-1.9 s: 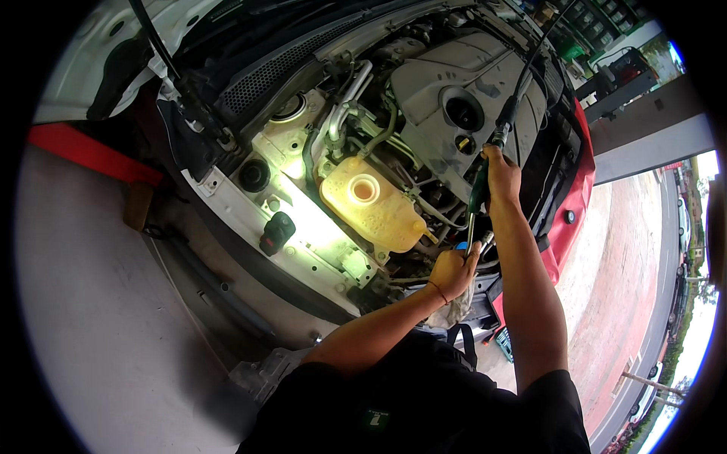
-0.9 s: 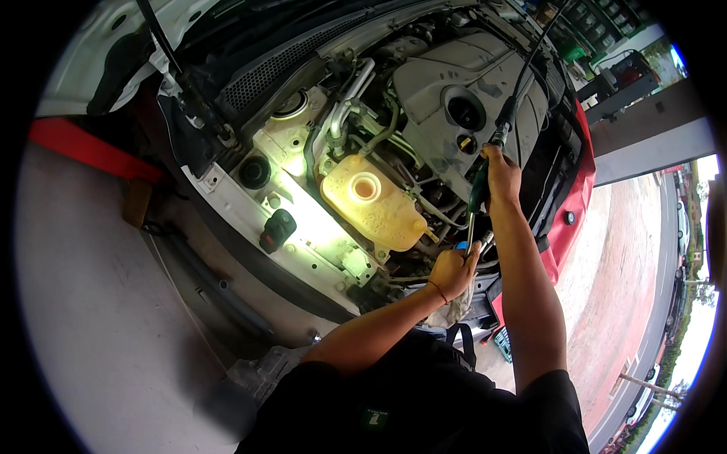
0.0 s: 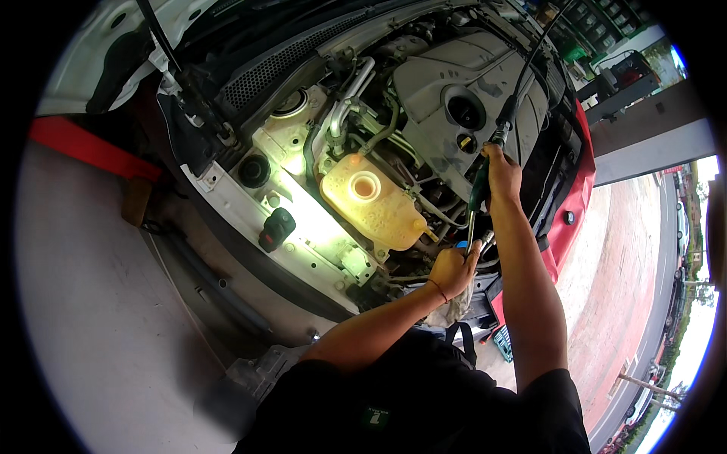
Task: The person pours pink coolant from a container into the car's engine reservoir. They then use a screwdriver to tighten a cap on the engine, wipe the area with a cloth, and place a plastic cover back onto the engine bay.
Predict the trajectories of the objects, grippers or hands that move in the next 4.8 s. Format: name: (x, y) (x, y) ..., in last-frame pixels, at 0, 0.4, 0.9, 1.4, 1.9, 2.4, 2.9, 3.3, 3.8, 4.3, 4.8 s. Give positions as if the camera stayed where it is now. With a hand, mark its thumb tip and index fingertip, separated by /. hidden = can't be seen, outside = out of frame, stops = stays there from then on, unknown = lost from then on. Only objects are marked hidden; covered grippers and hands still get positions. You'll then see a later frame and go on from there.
green air blow gun: (481, 180) (481, 180) (480, 179) (480, 179) (480, 180) (480, 179) (479, 179) (479, 179) (522, 168) (562, 260) (542, 261)
black rubber coolant hose: (468, 255) (468, 255) (468, 254) (468, 254) (467, 255) (468, 254) (467, 254) (468, 253) (465, 254) (461, 259) (451, 267)
left hand: (481, 243)/(467, 267) (482, 244)/(467, 266) (482, 244)/(467, 267) (481, 243)/(466, 266) (481, 243)/(465, 267) (481, 243)/(466, 267) (481, 242)/(467, 265) (481, 242)/(467, 266) (475, 247)/(471, 255) (476, 252)/(475, 245) (458, 267)/(459, 249)

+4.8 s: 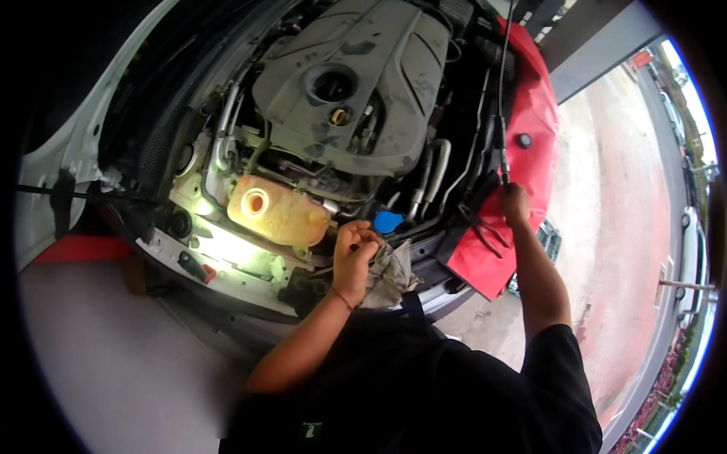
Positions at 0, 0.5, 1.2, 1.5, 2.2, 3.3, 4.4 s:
black rubber coolant hose: (366, 246) (356, 249) (354, 249) (358, 252) (354, 243) (342, 239) (369, 239)
red fender cover: (528, 159) (528, 159) (528, 159) (528, 159) (552, 182) (525, 159) (525, 159)
left hand: (374, 244)/(370, 225) (367, 247)/(362, 228) (364, 253)/(360, 233) (363, 257)/(359, 240) (352, 244)/(354, 240) (343, 236)/(344, 239) (364, 223)/(373, 236)
right hand: (505, 189)/(511, 191) (497, 189)/(508, 179) (394, 255)/(387, 233) (367, 266)/(360, 247) (542, 197)/(557, 187) (513, 260)/(513, 257) (403, 227)/(399, 218)

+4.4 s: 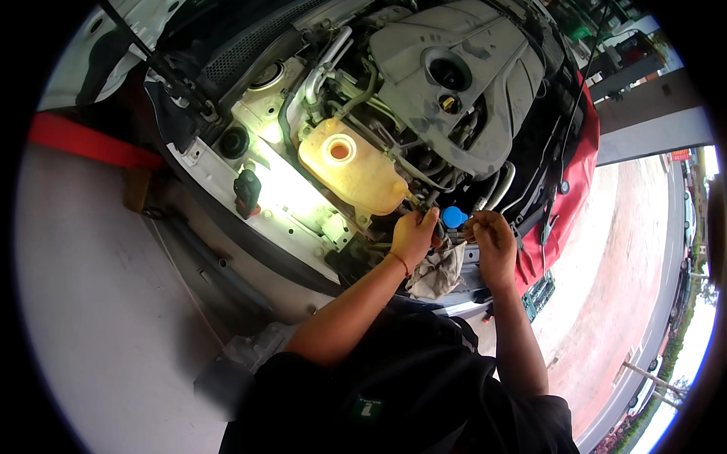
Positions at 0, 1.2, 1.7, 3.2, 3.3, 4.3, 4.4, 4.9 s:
dirty gray rag: (437, 271) (437, 271) (437, 268) (436, 267) (436, 267) (463, 277) stops
black rubber coolant hose: (434, 227) (422, 228) (394, 232) (391, 222) (391, 221) (403, 226) stops
left hand: (436, 209)/(437, 225) (428, 230)/(426, 228) (394, 222)/(394, 225) (394, 220)/(387, 218) (395, 220)/(389, 217) (408, 222)/(401, 214) stops
right hand: (478, 226)/(476, 216) (461, 239)/(461, 231) (445, 280)/(454, 258) (446, 267)/(456, 255) (447, 267)/(456, 255) (477, 278)/(482, 271) stops

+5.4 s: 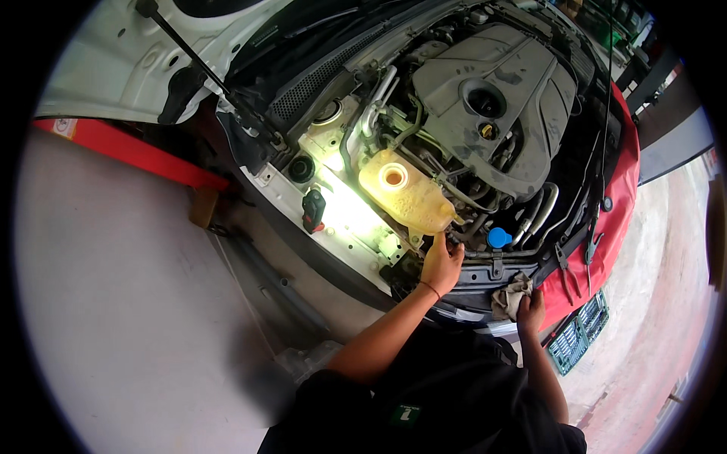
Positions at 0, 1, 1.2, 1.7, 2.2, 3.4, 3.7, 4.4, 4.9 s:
dirty gray rag: (512, 297) (454, 291) (438, 293) (480, 311) (515, 346) (495, 339) (535, 336) (544, 342) (545, 341)
black rubber coolant hose: (458, 249) (439, 242) (435, 246) (462, 252) (482, 259) (480, 275) (481, 264) stops
left hand: (461, 245)/(452, 231) (442, 238)/(436, 235) (436, 242)/(430, 235) (463, 253)/(461, 244) (476, 281)/(482, 264) (472, 284)/(483, 266) (479, 286)/(487, 272) (485, 274)/(495, 264) (483, 275)/(491, 265)
right hand: (529, 297)/(531, 294) (514, 299)/(520, 293) (512, 301)/(518, 294) (519, 306)/(524, 297) (529, 313)/(532, 306) (518, 274)/(521, 266) (528, 295)/(534, 283) (532, 297)/(538, 289) (533, 297)/(538, 288)

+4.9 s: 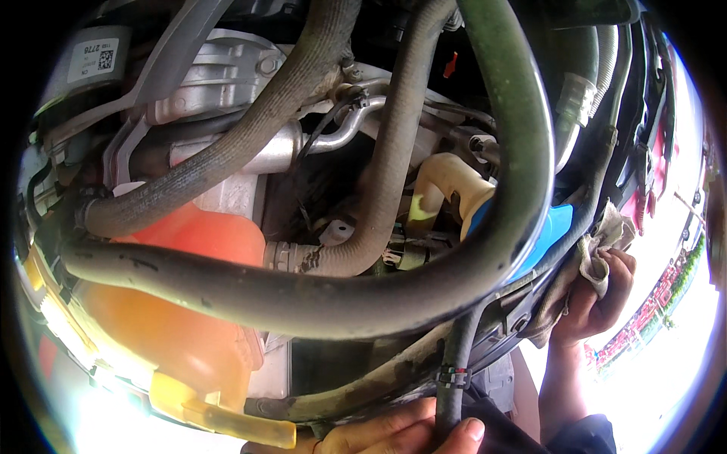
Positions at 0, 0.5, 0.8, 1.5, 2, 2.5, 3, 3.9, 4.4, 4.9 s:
dirty gray rag: (588, 261) (585, 258) (565, 257) (577, 223) (568, 241) (468, 320) (592, 265) stops
black rubber coolant hose: (456, 369) (448, 366) (325, 397) hidden hidden (352, 323) (403, 301) hidden hidden hidden
left hand: outside outside (315, 420)/(313, 374) (145, 278)/(164, 238) (250, 331)/(231, 295) (372, 340)/(380, 305) (440, 346)/(420, 300) (358, 351)/(353, 347) (414, 324)/(406, 321) (548, 248)/(539, 247)
right hand: (592, 273)/(602, 256) (582, 271)/(595, 251) (545, 271)/(580, 249) (614, 309)/(620, 280) (601, 251)/(588, 217) (483, 325)/(494, 286) (595, 275)/(630, 242) (539, 302)/(535, 299) (542, 336)/(540, 331) (598, 286)/(597, 280)

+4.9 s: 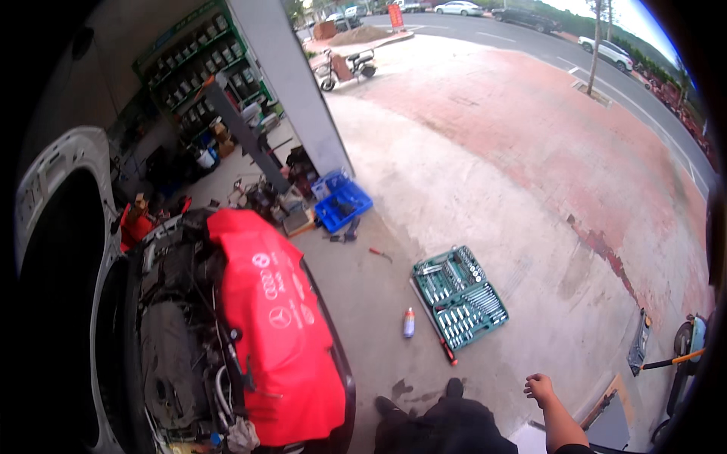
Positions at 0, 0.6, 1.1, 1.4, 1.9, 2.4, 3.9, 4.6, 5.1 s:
left hand: (355, 440)/(355, 442) (397, 359)/(396, 362) (450, 434)/(451, 437) (516, 434)/(517, 436) (529, 427)/(528, 426) (539, 446)/(536, 449) (475, 344)/(467, 344) (519, 435)/(513, 437) (552, 426)/(551, 427)
right hand: (530, 383)/(527, 380) (543, 416)/(542, 420) (564, 311)/(561, 313) (553, 286)/(549, 287) (538, 287)/(534, 289) (571, 307)/(567, 309) (570, 324)/(568, 330) (575, 285)/(573, 288) (506, 313)/(505, 315)

